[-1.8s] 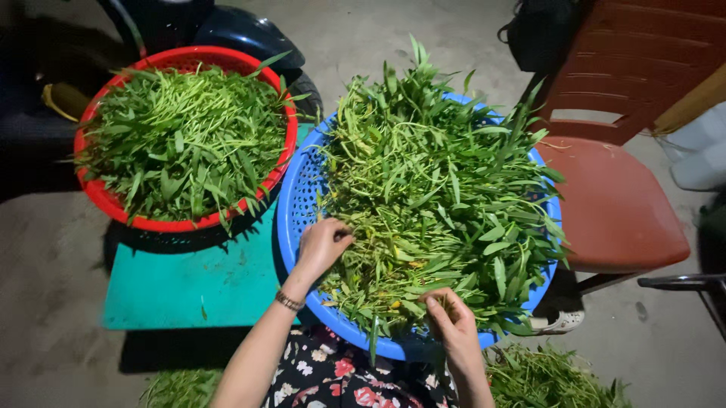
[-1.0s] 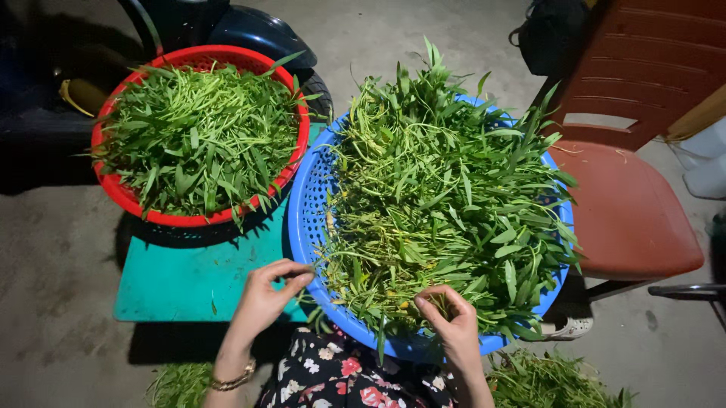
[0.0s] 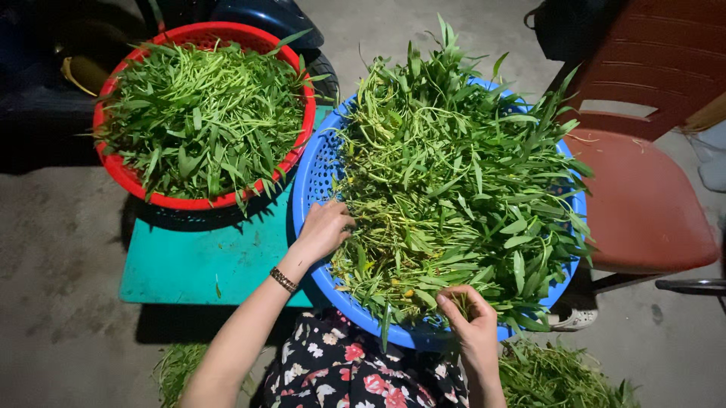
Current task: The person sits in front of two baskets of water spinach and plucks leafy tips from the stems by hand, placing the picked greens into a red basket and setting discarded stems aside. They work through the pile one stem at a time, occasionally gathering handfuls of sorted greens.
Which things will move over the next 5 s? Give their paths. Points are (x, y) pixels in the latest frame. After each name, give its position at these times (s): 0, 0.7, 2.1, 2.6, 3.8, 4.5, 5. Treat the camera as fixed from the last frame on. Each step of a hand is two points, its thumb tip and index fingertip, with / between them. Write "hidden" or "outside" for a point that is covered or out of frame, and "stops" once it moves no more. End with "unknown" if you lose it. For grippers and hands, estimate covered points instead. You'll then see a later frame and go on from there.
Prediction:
bunch of water spinach tips: (458, 308) (448, 304) (425, 297) (389, 292) (413, 316) (482, 339) (479, 339)
thin sprig with yellowish leaf: hidden (247, 272) (223, 294) stops
left hand: (351, 232)/(355, 223) (229, 271)/(222, 260) (336, 249)/(337, 249) (355, 266)/(352, 264) (383, 277)/(382, 272) (395, 283)/(389, 277) (364, 281)/(364, 275)
right hand: (440, 299)/(441, 297) (430, 297)/(430, 294) (407, 286)/(405, 277) (378, 275)/(373, 261) (427, 273)/(421, 269) (517, 303)/(506, 302) (507, 302)/(496, 304)

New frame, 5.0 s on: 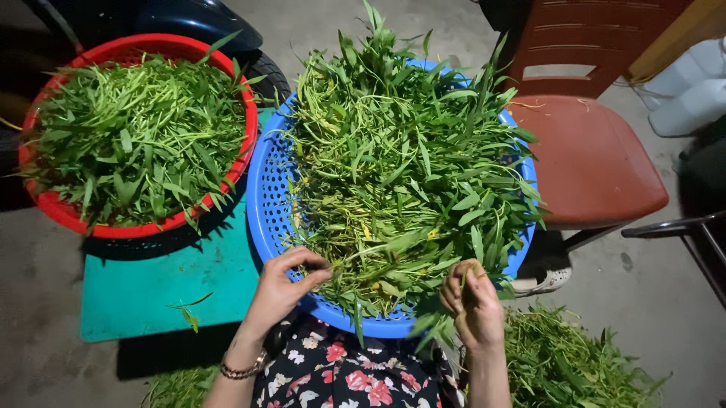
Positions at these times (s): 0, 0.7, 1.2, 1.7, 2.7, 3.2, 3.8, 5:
bunch of water spinach tips: (449, 312) (379, 300) (439, 286) (399, 295) (371, 309) (396, 305) (397, 316) (449, 317)
left hand: (328, 275)/(328, 268) (336, 286)/(331, 283) (211, 319)/(202, 299) (392, 262)/(393, 250) (356, 281)/(354, 275) (298, 283)/(292, 273) (379, 297)/(390, 294) (348, 228)/(353, 217)
right hand: (471, 272)/(461, 275) (373, 300)/(359, 275) (466, 233)/(456, 232) (423, 236)/(416, 236) (367, 279)/(368, 278) (403, 258)/(399, 256) (407, 265)/(400, 265) (453, 274)/(448, 275)

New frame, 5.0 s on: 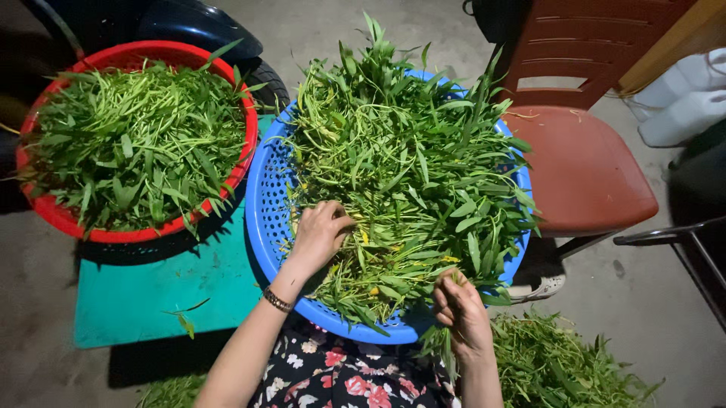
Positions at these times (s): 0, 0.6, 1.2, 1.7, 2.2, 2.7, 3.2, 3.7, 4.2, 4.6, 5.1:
bunch of water spinach tips: (445, 323) (419, 287) (374, 272) (371, 276) (379, 289) (384, 294) (390, 299) (402, 300) (420, 298) (424, 303) (430, 294)
left hand: (346, 234)/(350, 224) (302, 291)/(301, 284) (270, 305)/(268, 293) (261, 305)/(260, 286) (341, 268)/(339, 259) (326, 269)/(316, 266) (374, 273)/(370, 264) (269, 297)/(266, 286) (261, 298)/(258, 286) (355, 234)/(354, 224) (327, 286)/(323, 282)
right hand: (449, 280)/(444, 282) (399, 281)/(400, 280) (361, 257)/(362, 241) (354, 266)/(353, 266) (367, 276)/(364, 276) (393, 244)/(386, 248) (389, 248)/(383, 252) (415, 248)/(408, 249) (434, 253)/(425, 252) (446, 259)/(438, 263) (414, 273)/(415, 271)

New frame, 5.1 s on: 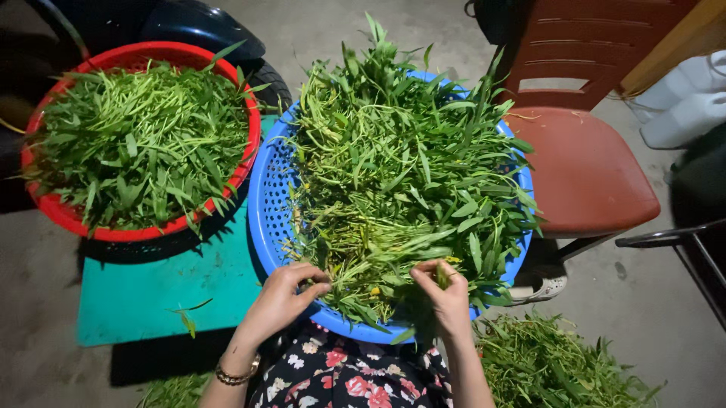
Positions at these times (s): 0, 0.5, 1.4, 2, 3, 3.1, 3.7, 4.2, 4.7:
bunch of water spinach tips: (431, 295) (385, 293) (378, 294) (424, 301) (442, 290) (440, 290) (443, 302) (397, 294) (386, 295)
left hand: (328, 286)/(325, 282) (331, 290)/(329, 286) (336, 290)/(338, 281) (349, 262)/(348, 246) (230, 319)/(228, 298) (250, 302)/(247, 281) (331, 257)/(334, 245) (340, 262)/(340, 253) (346, 272)/(344, 267)
right hand: (415, 274)/(416, 271) (382, 291)/(374, 270) (372, 287)/(368, 275) (440, 250)/(436, 248) (472, 244)/(461, 237) (470, 242)/(458, 237) (456, 251)/(447, 254) (382, 280)/(381, 274) (376, 276)/(376, 262)

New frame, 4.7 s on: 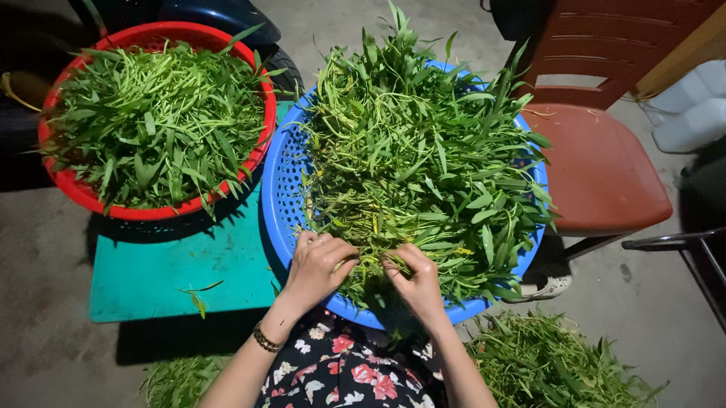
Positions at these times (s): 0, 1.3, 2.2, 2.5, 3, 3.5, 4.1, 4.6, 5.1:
bunch of water spinach tips: (395, 286) (425, 290) (427, 307) (432, 303) (436, 318) (445, 321) (425, 303) (380, 293) (449, 286)
left hand: (357, 261)/(354, 256) (225, 324)/(217, 304) (302, 300)/(304, 286) (312, 269)/(311, 255) (338, 242)/(334, 235) (357, 243)/(355, 237) (339, 256)/(337, 253) (349, 270)/(345, 264) (240, 295)/(236, 286)
right hand: (385, 266)/(386, 253) (449, 237)/(443, 234) (447, 264)/(440, 263) (453, 263)/(442, 263) (457, 267)/(446, 269) (450, 271)/(450, 273) (411, 274)/(411, 270) (378, 297)/(366, 264) (476, 239)/(469, 234)

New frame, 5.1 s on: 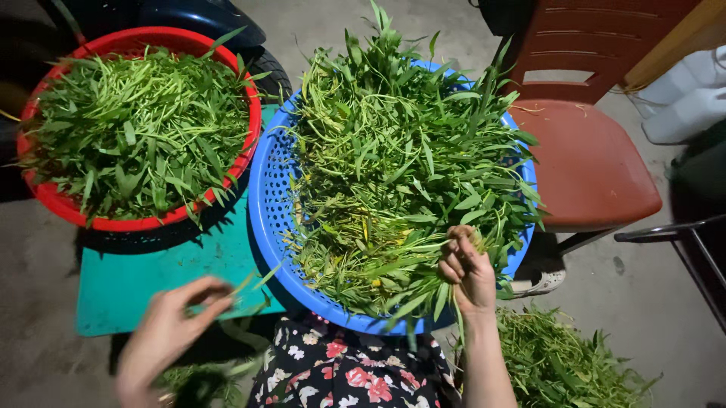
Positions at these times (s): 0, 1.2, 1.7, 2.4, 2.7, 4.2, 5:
bunch of water spinach tips: (440, 286) (417, 303) (394, 311) (397, 313) (440, 316) (436, 321) (432, 318)
left hand: (230, 302)/(226, 292) (261, 322)/(264, 307) (387, 278)/(386, 263) (348, 268)/(349, 257) (249, 307)/(237, 281) (347, 268)/(352, 256) (335, 290)/(326, 278)
right hand: (466, 238)/(459, 233) (442, 252)/(433, 252) (405, 265)/(405, 262) (405, 265)/(401, 263) (457, 265)/(447, 267) (446, 275)/(436, 278) (423, 283)/(425, 282)

